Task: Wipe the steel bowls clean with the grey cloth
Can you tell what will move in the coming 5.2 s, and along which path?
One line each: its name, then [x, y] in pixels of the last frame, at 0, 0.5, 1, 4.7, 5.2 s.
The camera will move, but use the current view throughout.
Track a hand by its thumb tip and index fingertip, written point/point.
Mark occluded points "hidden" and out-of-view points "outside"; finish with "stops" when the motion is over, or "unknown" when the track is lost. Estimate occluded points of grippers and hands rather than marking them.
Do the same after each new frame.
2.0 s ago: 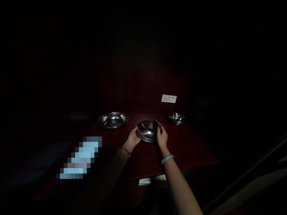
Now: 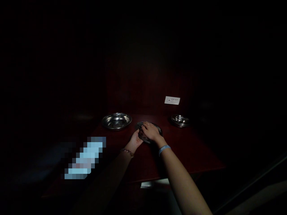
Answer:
grey cloth: [141, 127] [145, 122] [152, 123] [140, 129] [148, 123]
right hand: [142, 126]/[139, 125] [146, 121]/[145, 122] [155, 121]/[153, 123] [143, 137]/[139, 131] [148, 121]/[148, 124]

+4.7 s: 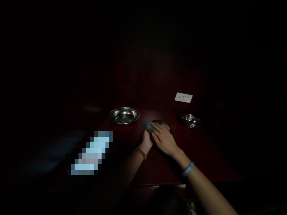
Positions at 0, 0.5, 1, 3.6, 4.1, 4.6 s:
round steel bowl: hidden [159, 132] [160, 132] [155, 121] [155, 121] [161, 117]
grey cloth: [150, 127] [157, 120] [172, 130] [176, 126] [167, 123] [172, 122]
right hand: [153, 135]/[149, 128] [158, 118]/[157, 121] [173, 128]/[167, 128] [179, 124]/[172, 123] [169, 124]/[164, 124] [171, 123]/[170, 120]

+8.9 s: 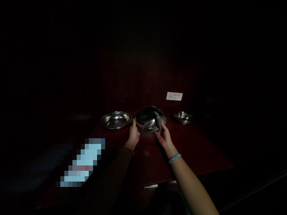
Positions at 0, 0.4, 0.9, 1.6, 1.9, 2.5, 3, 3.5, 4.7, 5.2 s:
grey cloth: [160, 121] [164, 121] [163, 121] [163, 121] [165, 120] [162, 120] [164, 121] [164, 121] [166, 121] [162, 121]
left hand: [135, 120]/[140, 118] [138, 123]/[143, 121] [142, 123]/[147, 120] [136, 121]/[140, 119] [139, 123]/[145, 120] [139, 124]/[143, 121] [136, 123]/[141, 121] [141, 125]/[146, 122] [141, 124]/[146, 122] [136, 125]/[141, 122]

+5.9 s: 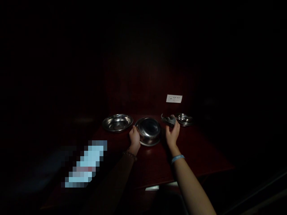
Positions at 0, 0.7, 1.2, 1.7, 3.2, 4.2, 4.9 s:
round steel bowl: [148, 131] [146, 132] [149, 134] [150, 134] [153, 129] [154, 131] [172, 134]
grey cloth: [170, 120] [145, 127] [147, 127] [155, 125] [164, 143] [167, 136] [185, 123]
left hand: [135, 127]/[139, 129] [136, 127]/[139, 129] [140, 125]/[143, 128] [139, 128]/[142, 130] [142, 126]/[144, 125] [141, 124]/[143, 126] [156, 137]/[153, 124]
right hand: [168, 125]/[173, 117] [148, 135]/[145, 124] [149, 132]/[146, 125] [156, 128]/[155, 121] [160, 127]/[156, 130] [170, 138]/[165, 133] [187, 126]/[179, 124]

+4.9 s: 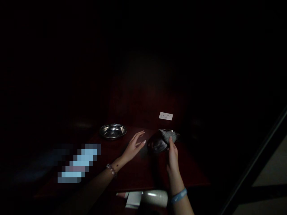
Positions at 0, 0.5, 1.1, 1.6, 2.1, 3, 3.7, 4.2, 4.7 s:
round steel bowl: [158, 144] [150, 138] [145, 140] [143, 142] stops
grey cloth: [169, 136] [144, 137] [152, 135] [153, 135] [152, 137] [148, 146] [158, 140] [162, 139] [163, 137]
right hand: [170, 138]/[164, 137] [147, 138]/[145, 137] [156, 139]/[155, 134] [154, 140]/[155, 134] [154, 142]/[155, 136] [149, 149]/[148, 147] [159, 141]/[160, 138] [164, 142]/[166, 139] [164, 140]/[167, 137]

